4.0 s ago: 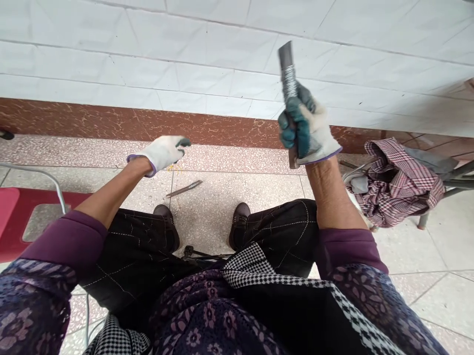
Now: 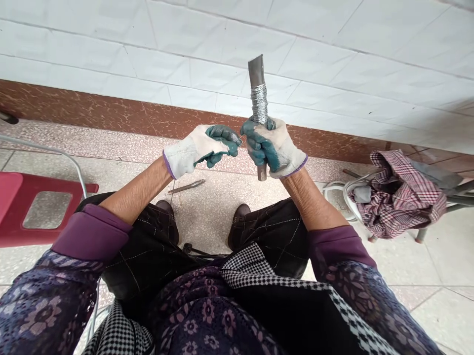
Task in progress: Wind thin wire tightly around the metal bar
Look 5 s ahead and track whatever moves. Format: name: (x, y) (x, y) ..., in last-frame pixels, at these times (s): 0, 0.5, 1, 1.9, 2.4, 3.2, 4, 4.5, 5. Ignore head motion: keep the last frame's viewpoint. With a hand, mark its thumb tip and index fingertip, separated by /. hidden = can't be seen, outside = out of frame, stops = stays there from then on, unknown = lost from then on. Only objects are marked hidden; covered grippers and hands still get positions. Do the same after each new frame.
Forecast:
wire-wrapped metal bar: (260, 110) (268, 106) (270, 104) (275, 102) (278, 106) (292, 100) (304, 93) (295, 98) (293, 99)
thin silver wire strand: (238, 139) (241, 137) (238, 119) (241, 132) (241, 140) (239, 130) (244, 133) (241, 133) (235, 133)
left hand: (235, 152)/(237, 146) (237, 149)/(240, 142) (222, 129)/(216, 123) (227, 123)/(236, 144) (233, 152)/(241, 146) (219, 129)/(225, 132) (218, 148)/(225, 144) (217, 131)/(223, 135) (210, 137)/(211, 131)

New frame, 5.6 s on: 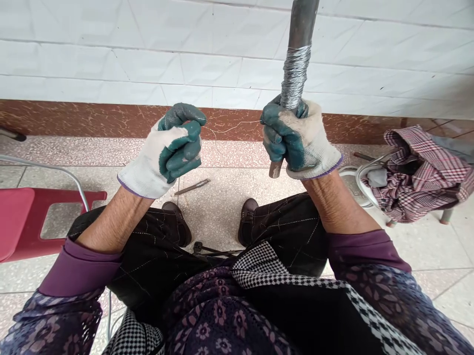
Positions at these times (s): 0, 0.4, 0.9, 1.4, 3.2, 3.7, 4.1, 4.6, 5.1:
wire-wrapped metal bar: (294, 82) (295, 80) (289, 85) (302, 78) (321, 75) (284, 100) (244, 126) (249, 131) (243, 136)
thin silver wire strand: (230, 128) (236, 132) (232, 134) (234, 128) (255, 136) (246, 139) (239, 142) (231, 145) (231, 138)
left hand: (203, 134)/(202, 125) (209, 146)/(206, 146) (209, 146)/(203, 137) (200, 145)/(210, 125) unknown
right hand: (261, 110)/(272, 121) (262, 111)/(273, 121) (252, 116)/(267, 126) (266, 111)/(281, 120) (287, 94)/(298, 102) (269, 120)/(276, 122) (234, 145)/(243, 148) (242, 155)/(242, 153) (245, 147)/(249, 151)

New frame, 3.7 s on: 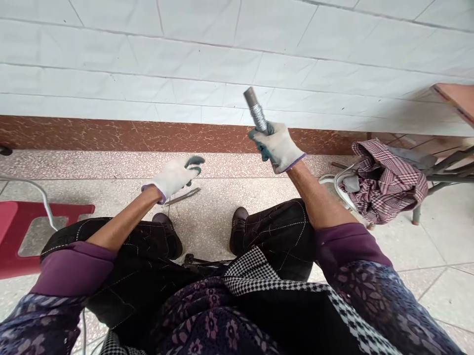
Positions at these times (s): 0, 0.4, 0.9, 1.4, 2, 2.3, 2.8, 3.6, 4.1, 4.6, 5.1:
wire-wrapped metal bar: (260, 120) (227, 141) (231, 145) (226, 149) (227, 142) (237, 134) (239, 133) (237, 139) (226, 144) (227, 143) (232, 142)
thin silver wire strand: (230, 152) (224, 154) (216, 157) (216, 151) (220, 152) (224, 151) (227, 150) (224, 148) (214, 150) (220, 152) (220, 155)
left hand: (206, 169)/(210, 158) (223, 155)/(229, 146) (217, 152)/(221, 140) (219, 160)/(221, 155) (220, 163)/(228, 162) (220, 170)/(226, 170) (211, 177)/(221, 172) (219, 154)/(220, 155) (218, 156)/(219, 154) (216, 164)/(226, 161) (215, 174)/(224, 172)
right hand: (249, 136)/(255, 138) (219, 157)/(227, 160) (226, 166)/(226, 164) (228, 159)/(232, 162) (229, 152)/(229, 151) (236, 147)/(236, 144) (236, 150)/(240, 146) (242, 149)/(239, 144) (232, 157)/(235, 156) (232, 154)/(229, 143) (234, 156)/(236, 154)

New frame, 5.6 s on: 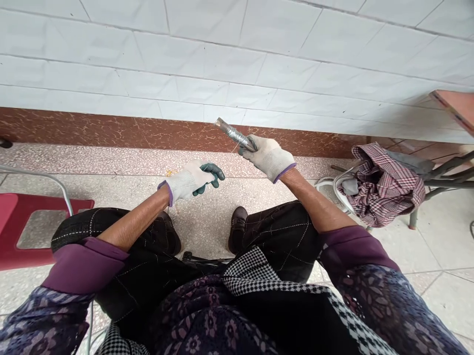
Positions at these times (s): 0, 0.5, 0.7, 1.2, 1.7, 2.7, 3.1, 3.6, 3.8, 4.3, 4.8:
wire-wrapped metal bar: (240, 138) (230, 145) (231, 147) (225, 143) (227, 141) (225, 149) (229, 141) (230, 139) (232, 138) (241, 138) (244, 130)
thin silver wire strand: (225, 158) (178, 190) (179, 193) (176, 190) (174, 187) (218, 158) (223, 152) (222, 150) (222, 147) (230, 151) (230, 146)
left hand: (216, 182)/(224, 177) (212, 152)/(216, 156) (219, 152)/(224, 155) (230, 180)/(234, 179) (190, 142)/(192, 133) (219, 167)/(216, 165) (224, 166)/(234, 162) (222, 166)/(231, 164) (221, 162)/(229, 160) (222, 171)/(231, 170) (221, 170)/(229, 168)
right hand: (241, 151)/(245, 150) (240, 153)/(241, 148) (241, 152)/(242, 146) (232, 153)/(229, 140) (236, 153)/(229, 133) (232, 162)/(223, 151) (235, 153)/(229, 141) (235, 151)/(230, 143) (235, 151)/(232, 150) (239, 151)/(238, 150) (246, 145)/(246, 137)

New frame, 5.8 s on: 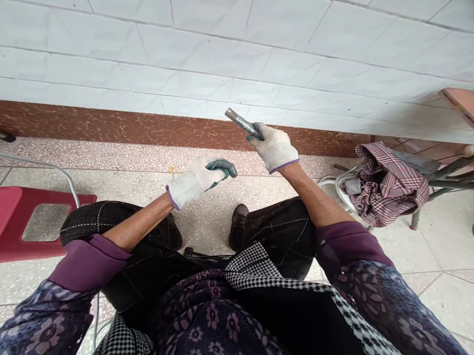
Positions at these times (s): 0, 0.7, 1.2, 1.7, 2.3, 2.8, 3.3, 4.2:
wire-wrapped metal bar: (249, 127) (230, 198) (249, 143) (250, 190) (239, 153) (239, 125) (243, 165) hidden
thin silver wire strand: (236, 147) (239, 150) (241, 151) hidden hidden (231, 136) hidden hidden
left hand: (225, 177)/(233, 176) (214, 173)/(221, 170) (235, 168)/(241, 168) (236, 185)/(240, 183) (235, 158)/(241, 158) (227, 151)/(234, 151) (233, 171)/(236, 171) (228, 171)/(233, 171)
right hand: (248, 140)/(249, 134) (238, 169)/(243, 171) (247, 154)/(252, 157) (254, 183)/(259, 185) (239, 158)/(241, 157) (236, 139)/(240, 143) (247, 170)/(251, 169) unknown

